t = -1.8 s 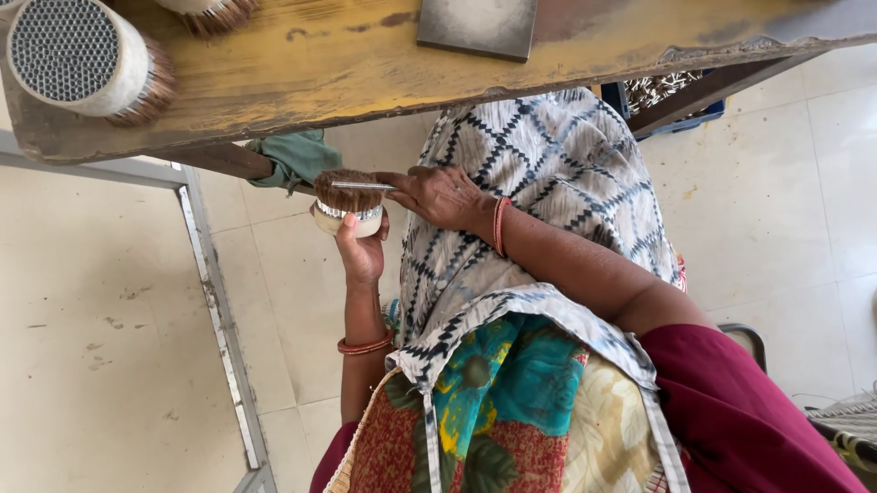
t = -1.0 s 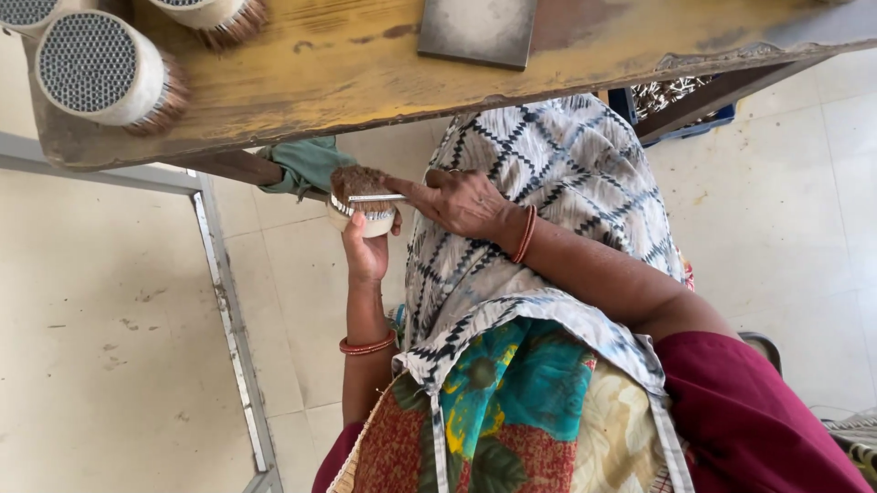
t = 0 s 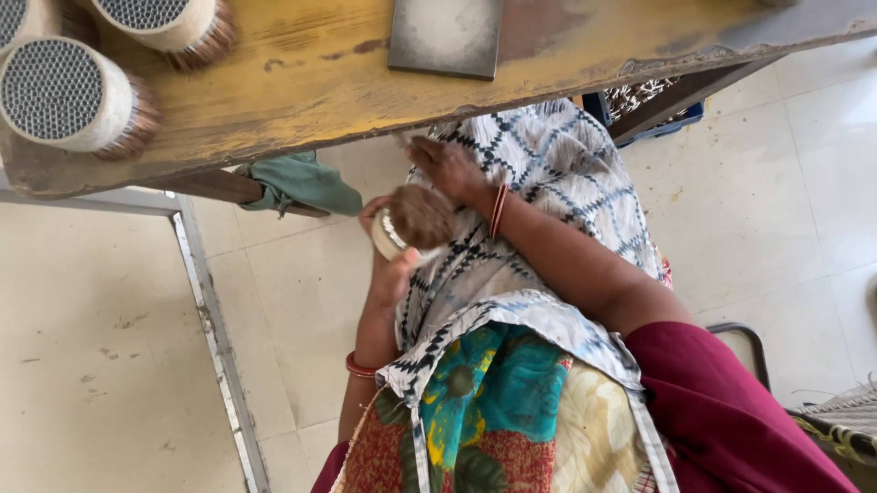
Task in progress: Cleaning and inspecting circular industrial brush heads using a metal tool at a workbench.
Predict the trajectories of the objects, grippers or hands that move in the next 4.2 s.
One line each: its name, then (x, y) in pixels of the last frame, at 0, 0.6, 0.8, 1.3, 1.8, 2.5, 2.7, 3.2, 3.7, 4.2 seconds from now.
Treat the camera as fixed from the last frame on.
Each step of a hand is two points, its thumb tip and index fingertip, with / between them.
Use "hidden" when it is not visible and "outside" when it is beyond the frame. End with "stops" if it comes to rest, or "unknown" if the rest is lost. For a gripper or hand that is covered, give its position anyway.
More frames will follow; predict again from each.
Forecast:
round brush head with brown bristles: (412, 225) (339, 213) (345, 216) (396, 213) (341, 214) (346, 208) (341, 214) (338, 217) (357, 219) (345, 224)
thin metal comb: (406, 142) (349, 215) (356, 203) (386, 151) (359, 214) (378, 151) (374, 186) (357, 206) (379, 168) (365, 215)
left hand: (412, 255)/(381, 203) (320, 229)/(339, 201) (335, 228)/(345, 202) (394, 247)/(384, 190) (336, 234)/(354, 207) (359, 227)/(354, 198) (338, 229)/(348, 206) (350, 231)/(314, 203) (364, 245)/(364, 200) (342, 236)/(354, 209)
right hand: (414, 161)/(402, 143) (393, 215)/(362, 189) (390, 214)/(364, 182) (411, 168)/(398, 144) (397, 216)/(367, 190) (410, 176)/(392, 145) (408, 198)/(384, 168) (388, 213)/(365, 181) (404, 181)/(389, 154) (393, 216)/(370, 187)

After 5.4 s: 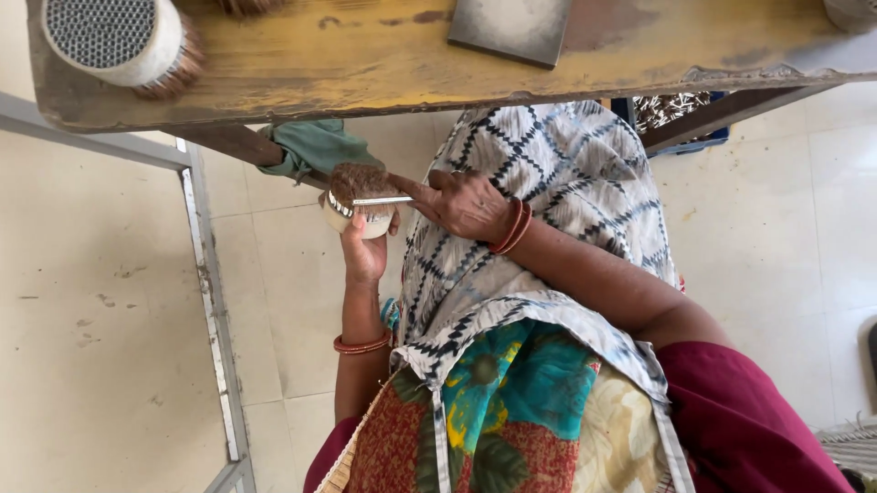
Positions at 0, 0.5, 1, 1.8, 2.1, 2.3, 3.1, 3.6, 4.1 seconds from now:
round brush head with brown bristles: (360, 200) (454, 230) (370, 196) (367, 202) (383, 210) (395, 199) (364, 197) (407, 224) (364, 200)
thin metal comb: (382, 201) (438, 130) (391, 199) (381, 183) (397, 143) (413, 151) (380, 180) (438, 127) (390, 201)
left hand: (357, 217)/(373, 193) (447, 263)/(432, 190) (359, 213)/(378, 190) (364, 215)/(380, 196) (375, 228)/(386, 197) (382, 212)/(401, 186) (368, 209)/(347, 182) (389, 249)/(388, 194) (360, 217)/(379, 195)
right hand: (414, 205)/(393, 172) (441, 144)/(427, 112) (424, 203)/(404, 168) (408, 196)/(397, 171) (414, 169)/(413, 151) (431, 170)/(423, 147) (408, 196)/(395, 168) (433, 134)/(434, 117) (417, 209)/(406, 179)

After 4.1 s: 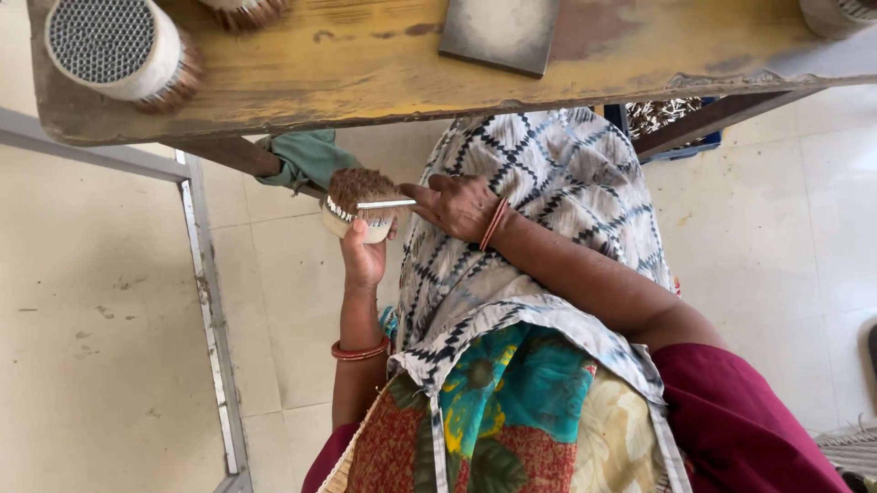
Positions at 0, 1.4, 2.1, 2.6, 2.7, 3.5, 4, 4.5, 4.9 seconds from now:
round brush head with brown bristles: (360, 204) (343, 188) (313, 212) (365, 199) (360, 202) (355, 213) (443, 220) (450, 6) outside
thin metal comb: (386, 204) (400, 166) (408, 164) (410, 155) (412, 153) (366, 204) (448, 138) (501, 150) (514, 138)
left hand: (356, 220)/(375, 199) (312, 205)/(354, 162) (281, 228)/(322, 185) (333, 208)/(362, 180) (330, 210)/(359, 185) (347, 228)/(373, 207) (454, 268)/(439, 179) (521, 43)/outside (512, 32)/outside
right hand: (413, 212)/(401, 182) (417, 164)/(435, 203) (410, 191)/(438, 170) (429, 174)/(433, 170) (430, 173)/(432, 163) (408, 212)/(381, 184) (454, 147)/(444, 131) (506, 172)/(508, 158) (519, 165)/(516, 153)

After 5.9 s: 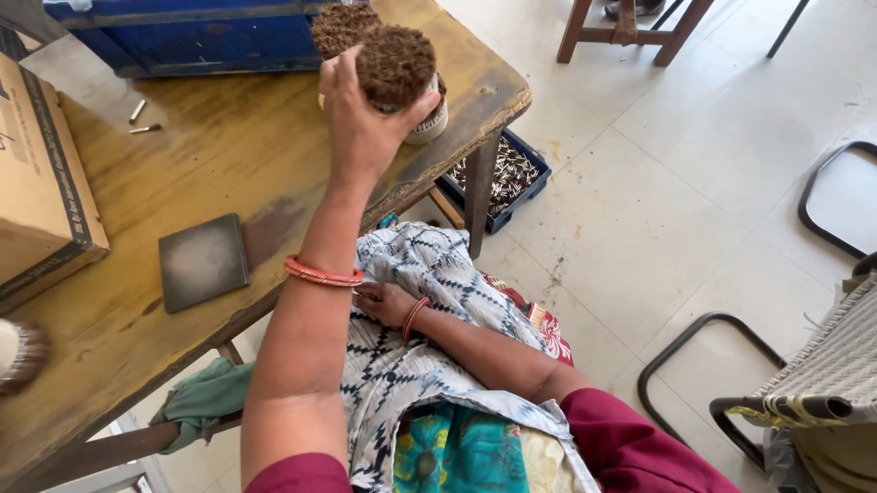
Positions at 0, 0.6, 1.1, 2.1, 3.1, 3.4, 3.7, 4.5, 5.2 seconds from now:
round brush head with brown bristles: (397, 71) (426, 90) (454, 40) (454, 40) hidden hidden hidden hidden hidden
round brush head with brown bristles: outside outside outside outside (239, 424) (242, 422) (251, 420) (246, 418) (241, 418)
thin metal comb: (358, 292) (348, 279) (348, 279) (349, 279) (190, 432) (211, 437) (218, 439) (218, 429) (224, 388)
left hand: (439, 102)/(368, 52) (452, 135)/(357, 26) (484, 96)/outside outside (232, 443)/(221, 421) (225, 450)/(223, 425) (234, 445)/(234, 416) (236, 440)/(240, 413) (227, 440)/(234, 410)
right hand: (353, 300)/(349, 292) (349, 291)/(351, 286) (361, 287)/(349, 287) (359, 291)/(357, 298) (235, 407)/(196, 407) (253, 413)/(207, 417) (259, 410)/(213, 419) (250, 399)/(210, 402) (262, 381)/(225, 372)

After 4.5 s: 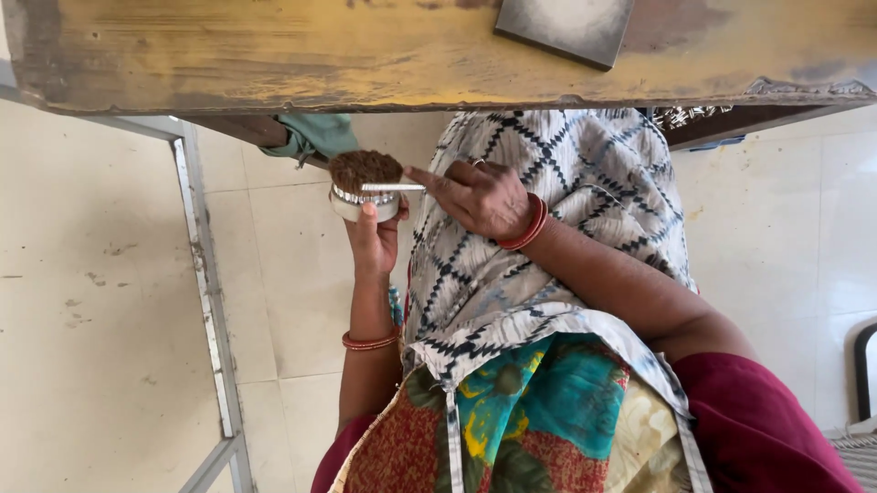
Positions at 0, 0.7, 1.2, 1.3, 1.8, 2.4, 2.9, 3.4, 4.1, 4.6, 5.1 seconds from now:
round brush head with brown bristles: (366, 186) (365, 183) (483, 259) (448, 210) (374, 192) (383, 197) (365, 194) (417, 189) (387, 187) (366, 183) (470, 223)
thin metal comb: (395, 188) (417, 149) (472, 125) (481, 121) (393, 194) (438, 132) (384, 189) (433, 115) (394, 157) (408, 178) (454, 101)
left hand: (367, 204)/(368, 178) (365, 199)/(367, 170) (475, 286)/(455, 201) (458, 249)/(428, 175) (373, 210)/(382, 179) (374, 223)/(379, 180) (365, 210)/(366, 183) (422, 244)/(425, 177) (399, 226)/(399, 206) (365, 206)/(376, 177) (391, 207)/(385, 169)
right hand: (439, 182)/(413, 155) (453, 173)/(435, 135) (480, 128)/(475, 126) (474, 128)/(473, 117) (436, 197)/(411, 173) (451, 155)/(446, 125) (422, 196)/(398, 165) (446, 135)/(439, 107) (427, 158)/(403, 122) (443, 190)/(421, 159) (460, 115)/(456, 88)

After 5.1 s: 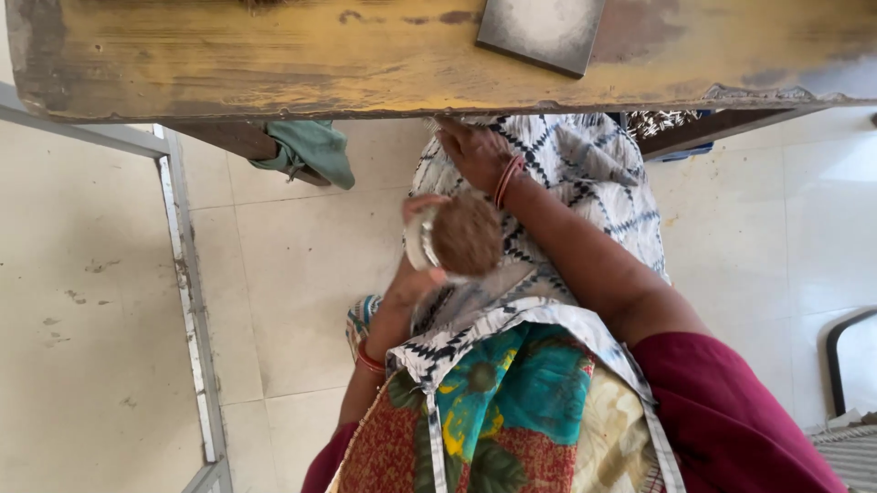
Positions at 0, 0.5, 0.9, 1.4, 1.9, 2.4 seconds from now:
round brush head with brown bristles: (454, 237) (360, 211) (355, 214) (355, 207) (351, 213) (374, 213)
thin metal comb: (433, 126) (380, 212) (375, 203) (407, 157) (375, 210) (402, 167)
left hand: (377, 224)/(371, 190) (354, 227)/(375, 203) (357, 231)/(357, 202) (350, 221)/(336, 194) (351, 231)/(365, 208) (375, 231)/(384, 200)
right hand: (439, 139)/(434, 114) (418, 213)/(392, 190) (403, 214)/(384, 182) (427, 184)/(422, 153) (404, 219)/(382, 184) (423, 181)/(412, 149)

